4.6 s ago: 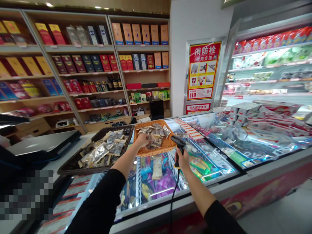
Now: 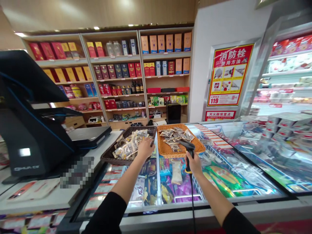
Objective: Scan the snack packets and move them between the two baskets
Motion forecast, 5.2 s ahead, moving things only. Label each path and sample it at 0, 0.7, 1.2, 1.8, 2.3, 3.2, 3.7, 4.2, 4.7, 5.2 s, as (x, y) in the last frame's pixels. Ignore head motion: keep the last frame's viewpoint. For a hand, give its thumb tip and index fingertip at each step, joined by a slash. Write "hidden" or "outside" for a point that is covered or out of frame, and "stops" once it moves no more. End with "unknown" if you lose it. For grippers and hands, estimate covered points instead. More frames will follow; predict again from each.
black corded barcode scanner: (189, 148) (189, 147) (184, 149) (183, 151) (192, 148) (181, 150) (181, 152) (183, 152) (184, 152) (191, 149)
small clear snack packet: hidden (171, 137) (169, 136) (141, 134) hidden hidden hidden hidden hidden hidden
small clear snack packet: hidden hidden hidden hidden hidden (165, 138) (165, 138) (154, 137) hidden hidden
left hand: (154, 145)/(154, 140) (170, 138)/(169, 141) (167, 136)/(169, 138) (144, 140)/(147, 133) (164, 142)/(167, 140) (166, 142)/(165, 137) (164, 141)/(163, 135) (157, 141)/(160, 134) (147, 145)/(142, 137) (166, 138)/(164, 136)
right hand: (186, 151)/(187, 157) (187, 152)/(188, 157) (184, 157)/(184, 158) (182, 158)/(183, 160) (190, 153)/(191, 158) (181, 157)/(182, 160) (181, 159)/(181, 161) (183, 159)/(183, 162) (183, 158)/(184, 162) (188, 154)/(189, 159)

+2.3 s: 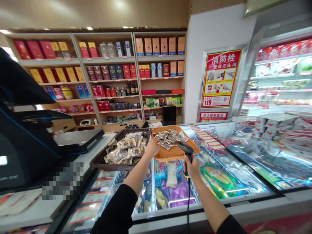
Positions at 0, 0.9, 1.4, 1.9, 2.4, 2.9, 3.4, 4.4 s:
black corded barcode scanner: (187, 150) (176, 153) (175, 155) (178, 155) (179, 154) (185, 151) (184, 149) (174, 155)
small clear snack packet: hidden (160, 141) (160, 141) (148, 140) hidden hidden hidden hidden
left hand: (159, 145)/(161, 143) (161, 144)/(160, 140) (159, 144)/(157, 137) (151, 144)/(155, 137) (141, 148)/(136, 140) (160, 141)/(159, 138) unknown
right hand: (185, 155)/(186, 160) (176, 160)/(176, 163) (176, 162)/(175, 164) (177, 161)/(178, 165) (178, 161)/(179, 165) (183, 156)/(183, 161) (183, 155)/(182, 158) (174, 164)/(174, 164)

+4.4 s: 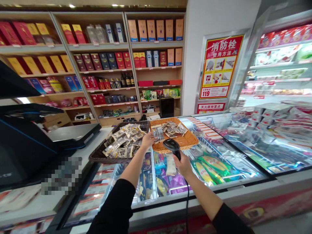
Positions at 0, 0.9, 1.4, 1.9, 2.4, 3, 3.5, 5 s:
black corded barcode scanner: (173, 147) (187, 141) (190, 140) (179, 143) (175, 145) (174, 146) (173, 146) (186, 138)
small clear snack packet: hidden hidden (171, 125) (161, 129) (160, 132) (159, 132) (149, 127) hidden
left hand: (158, 138)/(156, 136) (158, 135)/(160, 130) (175, 129)/(174, 130) (160, 133)/(161, 130) (158, 138)/(158, 132) (158, 138)/(159, 132) (146, 134)/(147, 126) (166, 142)/(169, 139)
right hand: (173, 155)/(173, 155) (184, 148)/(185, 152) (188, 143)/(187, 148) (178, 149)/(178, 151) (175, 153)/(175, 153) (174, 154)/(174, 155) (173, 154)/(173, 156) (185, 143)/(185, 147)

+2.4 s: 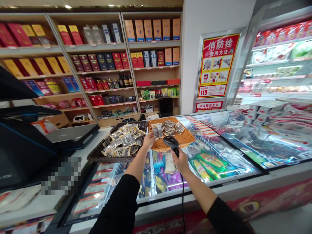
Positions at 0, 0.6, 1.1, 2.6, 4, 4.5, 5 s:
black corded barcode scanner: (172, 144) (171, 145) (170, 144) (183, 137) (169, 145) (173, 143) (168, 146)
small clear snack packet: (157, 131) (157, 131) (147, 126) hidden hidden hidden hidden
small clear snack packet: hidden hidden hidden (166, 136) (158, 143) (152, 136) (147, 130)
left hand: (156, 137)/(156, 131) (156, 137)/(156, 131) (144, 133)/(145, 126) (164, 141)/(167, 138) (154, 141)/(153, 140) unknown
right hand: (172, 151)/(172, 152) (171, 152)/(171, 153) (170, 152)/(171, 154) (182, 141)/(182, 145) (168, 151)/(169, 154) (172, 150)/(172, 152) (167, 155)/(168, 155)

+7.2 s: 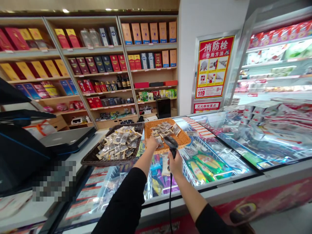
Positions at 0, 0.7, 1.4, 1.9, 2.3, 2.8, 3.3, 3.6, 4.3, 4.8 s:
black corded barcode scanner: (172, 144) (164, 148) (163, 148) (166, 148) (175, 143) (171, 143) (165, 147) stops
small clear snack packet: (158, 141) (151, 135) (149, 132) (115, 136) hidden hidden hidden hidden hidden hidden
small clear snack packet: hidden hidden hidden hidden (160, 140) (155, 133) (153, 138) (156, 137) (155, 135) (153, 133)
left hand: (161, 145)/(156, 140) (151, 138)/(151, 135) (146, 137)/(147, 132) (122, 142)/(126, 133) (159, 145)/(162, 140) (155, 135)/(155, 132) (156, 142)/(156, 137) (155, 142)/(157, 138) (154, 142)/(156, 138) (150, 139)/(153, 134)
right hand: (170, 151)/(169, 153) (163, 156)/(164, 156) (163, 157)/(163, 157) (165, 155)/(166, 157) (173, 149)/(173, 153) (170, 150)/(170, 151) (165, 156)/(165, 155) stops

